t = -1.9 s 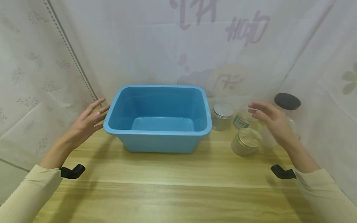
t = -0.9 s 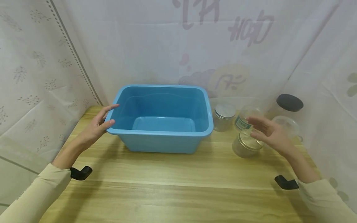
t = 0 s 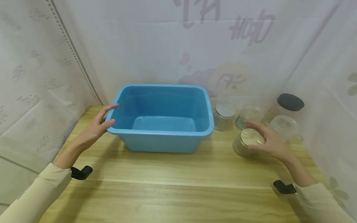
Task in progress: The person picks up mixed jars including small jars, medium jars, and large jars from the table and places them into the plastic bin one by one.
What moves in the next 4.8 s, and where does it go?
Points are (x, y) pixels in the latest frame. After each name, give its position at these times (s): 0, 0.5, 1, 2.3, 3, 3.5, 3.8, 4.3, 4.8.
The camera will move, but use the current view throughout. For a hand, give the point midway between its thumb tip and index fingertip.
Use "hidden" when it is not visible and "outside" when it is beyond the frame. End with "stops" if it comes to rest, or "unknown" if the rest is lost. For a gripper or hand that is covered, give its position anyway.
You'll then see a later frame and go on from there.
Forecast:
clear jar with gold lid: (248, 142) (249, 142) (248, 142) (246, 136) (246, 132) (246, 128) (245, 124) (244, 120) (243, 116)
right hand: (254, 135) (253, 139) (254, 138) (252, 130) (253, 125) (252, 121) (251, 118) (250, 113) (248, 109)

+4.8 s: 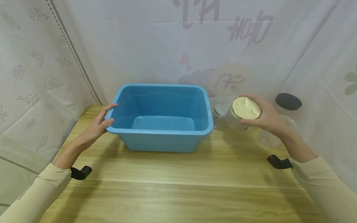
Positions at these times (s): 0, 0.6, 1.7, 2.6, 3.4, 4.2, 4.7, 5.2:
clear jar with gold lid: (242, 115) (241, 111) (235, 104) (230, 101) (220, 100) (211, 101) (205, 101) (200, 103)
right hand: (247, 109) (246, 105) (238, 99) (232, 97) (222, 100) (212, 103) (206, 105) (203, 111)

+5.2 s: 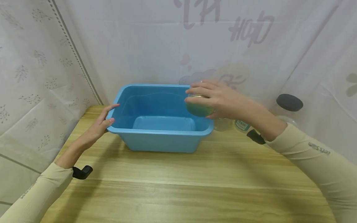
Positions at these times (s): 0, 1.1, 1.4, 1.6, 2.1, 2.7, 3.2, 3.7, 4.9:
clear jar with gold lid: (200, 103) (145, 119) stops
right hand: (203, 112) (209, 99) (219, 96) (225, 95) (235, 96) (240, 98) (238, 98) (240, 96) (237, 101)

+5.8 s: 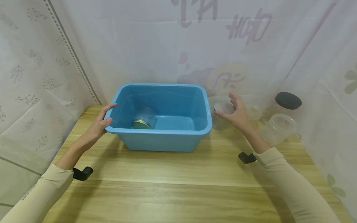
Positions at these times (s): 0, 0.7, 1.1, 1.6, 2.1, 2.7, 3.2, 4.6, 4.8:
clear jar with silver lid: (222, 116) (222, 116) (223, 115) (223, 115) (222, 115) (223, 115) (224, 113) (229, 103) (231, 102)
right hand: (230, 102) (230, 105) (231, 107) (228, 109) (228, 109) (228, 109) (229, 107) (236, 96) (238, 94)

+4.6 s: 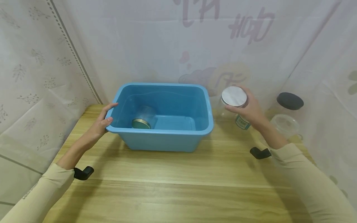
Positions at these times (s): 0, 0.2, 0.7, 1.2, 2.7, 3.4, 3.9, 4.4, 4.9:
clear jar with silver lid: (231, 103) (233, 102) (235, 98) (234, 96) (226, 83) (219, 82) (209, 89) (201, 96) (197, 98)
right hand: (237, 96) (239, 94) (241, 92) (241, 89) (232, 77) (224, 79) (214, 90) (206, 99) (202, 103)

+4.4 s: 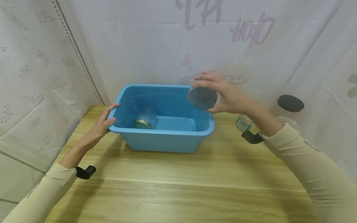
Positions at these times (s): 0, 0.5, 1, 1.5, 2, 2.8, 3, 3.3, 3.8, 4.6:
clear jar with silver lid: (202, 98) (199, 99) (163, 122) stops
right hand: (207, 100) (203, 105) (207, 99) (225, 86) (244, 83) (254, 86) (254, 87) (255, 87) (261, 87) (261, 96)

